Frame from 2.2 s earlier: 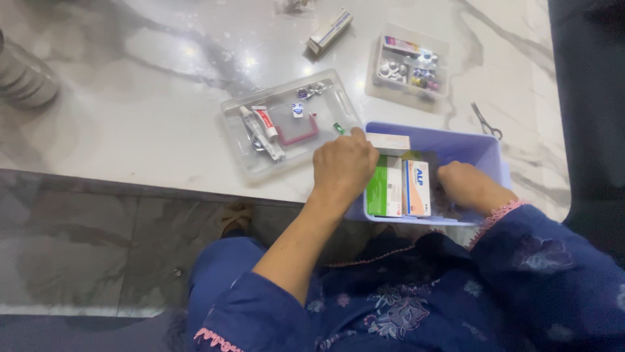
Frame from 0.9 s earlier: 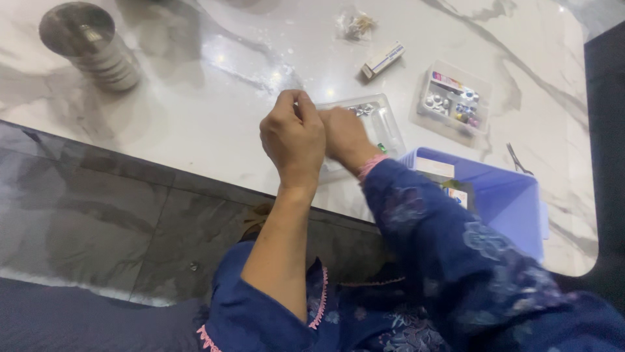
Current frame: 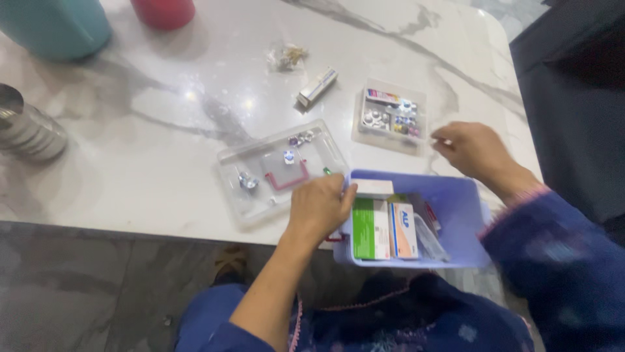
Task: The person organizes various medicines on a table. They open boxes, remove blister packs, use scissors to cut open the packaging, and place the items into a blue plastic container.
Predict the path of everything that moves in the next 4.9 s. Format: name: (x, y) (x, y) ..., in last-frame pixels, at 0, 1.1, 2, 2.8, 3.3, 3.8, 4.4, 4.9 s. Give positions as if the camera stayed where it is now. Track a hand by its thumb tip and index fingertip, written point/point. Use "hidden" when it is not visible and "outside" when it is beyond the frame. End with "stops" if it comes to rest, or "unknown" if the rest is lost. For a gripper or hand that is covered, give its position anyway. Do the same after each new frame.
clear tray of blister packs: (392, 115) (359, 120) (217, 99) (338, 128) (410, 165) (447, 224) (430, 221) (432, 226)
small narrow medicine box: (317, 87) (317, 87) (330, 75) (438, 221) (444, 239) hidden hidden hidden
left hand: (355, 186)/(339, 193) (333, 149)/(325, 148) (227, 135)/(224, 130) (325, 153)/(327, 143) (385, 193)/(388, 182) (397, 203)/(381, 206) (368, 195)/(363, 173) (346, 181)/(344, 165)
right hand: (435, 145)/(432, 137) (390, 156)/(368, 110) (345, 80)/(343, 75) (436, 235)/(461, 230) (476, 213)/(489, 183) (459, 275)/(442, 216) (449, 255)/(434, 220) (480, 171)/(483, 168)

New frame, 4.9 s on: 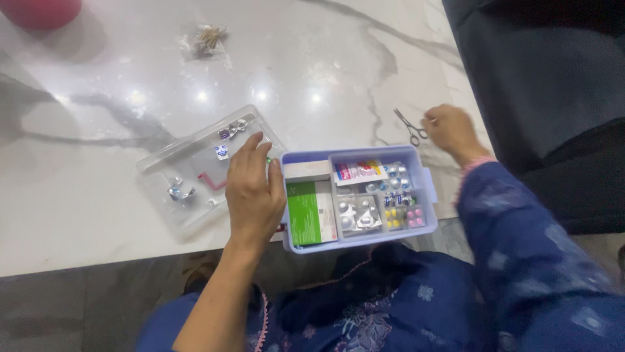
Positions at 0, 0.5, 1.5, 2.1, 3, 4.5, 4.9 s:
small metal scissors: (410, 128) (401, 124) hidden (371, 168) stops
clear bag of cotton swabs: (205, 41) (205, 41) (205, 41) (205, 41) (185, 4) (340, 193) (328, 210)
left hand: (274, 163)/(268, 146) (279, 160)/(274, 143) (281, 172)/(276, 159) (246, 158)/(242, 142) (159, 135)/(152, 121) (312, 192)/(333, 176) (236, 155)/(240, 165)
right hand: (422, 120)/(425, 117) (410, 129)/(412, 128) (378, 168)/(372, 162) (325, 91)/(326, 88) outside (369, 164)/(355, 160) (321, 181)/(320, 171)

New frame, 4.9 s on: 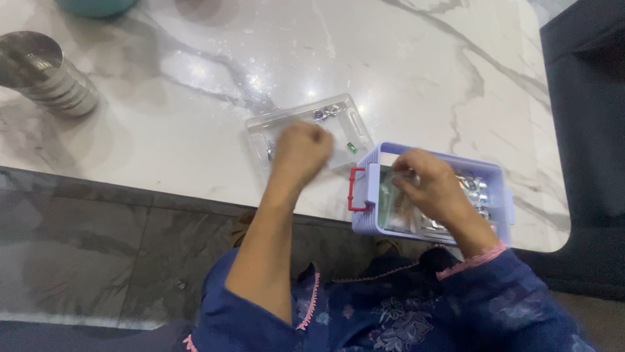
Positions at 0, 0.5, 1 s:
blue plastic container: (435, 196) (433, 190) (463, 153)
clear bag of cotton swabs: (402, 203) (389, 192) (425, 152)
left hand: (329, 134)/(326, 145) (266, 93)/(278, 106) (247, 127)/(238, 131)
right hand: (397, 178)/(398, 168) (358, 223)/(380, 179) (395, 179)/(420, 137)

